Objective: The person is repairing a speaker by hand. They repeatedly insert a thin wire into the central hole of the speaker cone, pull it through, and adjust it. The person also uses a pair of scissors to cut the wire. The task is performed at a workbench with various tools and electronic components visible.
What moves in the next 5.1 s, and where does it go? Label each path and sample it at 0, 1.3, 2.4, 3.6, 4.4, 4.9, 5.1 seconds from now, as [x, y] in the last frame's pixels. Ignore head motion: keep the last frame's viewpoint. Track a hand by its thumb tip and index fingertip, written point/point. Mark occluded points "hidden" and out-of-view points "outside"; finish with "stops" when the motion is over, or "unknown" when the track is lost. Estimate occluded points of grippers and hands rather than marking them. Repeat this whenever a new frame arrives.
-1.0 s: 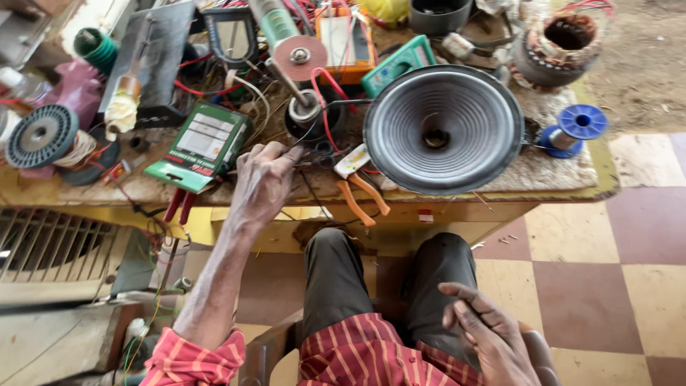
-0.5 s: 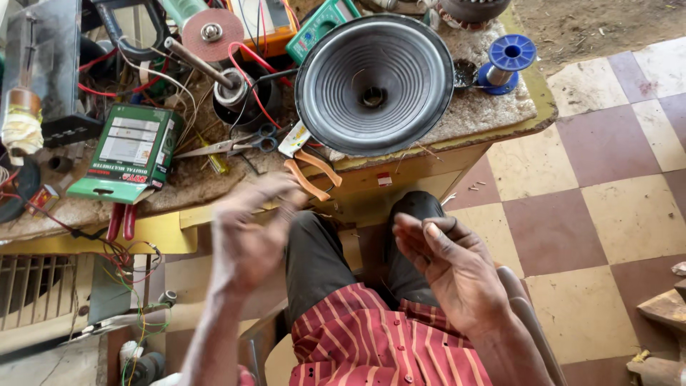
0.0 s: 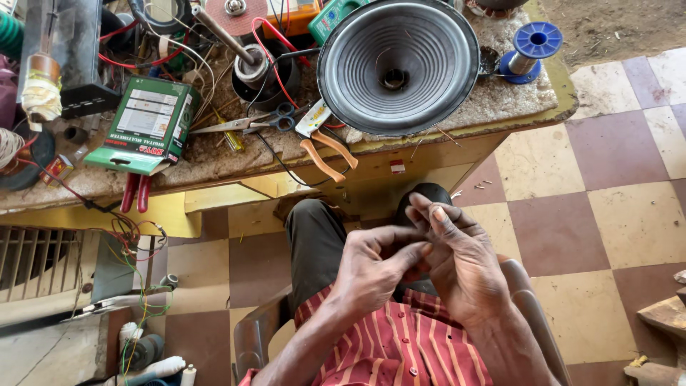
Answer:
thin wire piece: [431, 242] [399, 238] [386, 9] [392, 2] [396, 8] [400, 22] [402, 28]
left hand: [424, 243]/[428, 232] [388, 250]/[392, 239] [377, 11]/[376, 6] outside [388, 2]/[383, 3] [393, 15]/[388, 17] [396, 21]/[391, 24]
right hand: [443, 214]/[433, 206] [414, 236]/[421, 226] [487, 121]/[511, 113] [500, 152]/[516, 151] [501, 151]/[516, 149] [499, 148]/[519, 139] [499, 147]/[516, 142]

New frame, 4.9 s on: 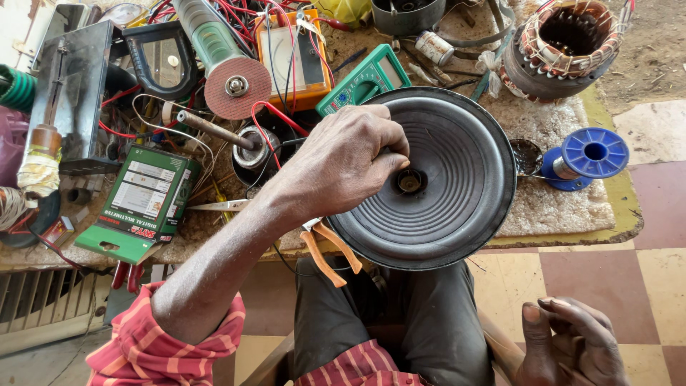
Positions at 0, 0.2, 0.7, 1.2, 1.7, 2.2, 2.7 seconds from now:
thin wire piece: [411, 170] [413, 173] [423, 187] hidden hidden hidden hidden
left hand: [401, 164]/[396, 161] [406, 168]/[401, 165] [416, 185]/[414, 181] [431, 195]/[428, 188] [455, 194]/[449, 186] [454, 207]/[448, 198] [435, 197]/[429, 188]
right hand: [533, 310]/[562, 308] [534, 308]/[556, 308] [529, 308]/[554, 306] [532, 274]/[544, 255] [496, 265]/[521, 223] [487, 258]/[516, 226] [490, 263]/[529, 246]

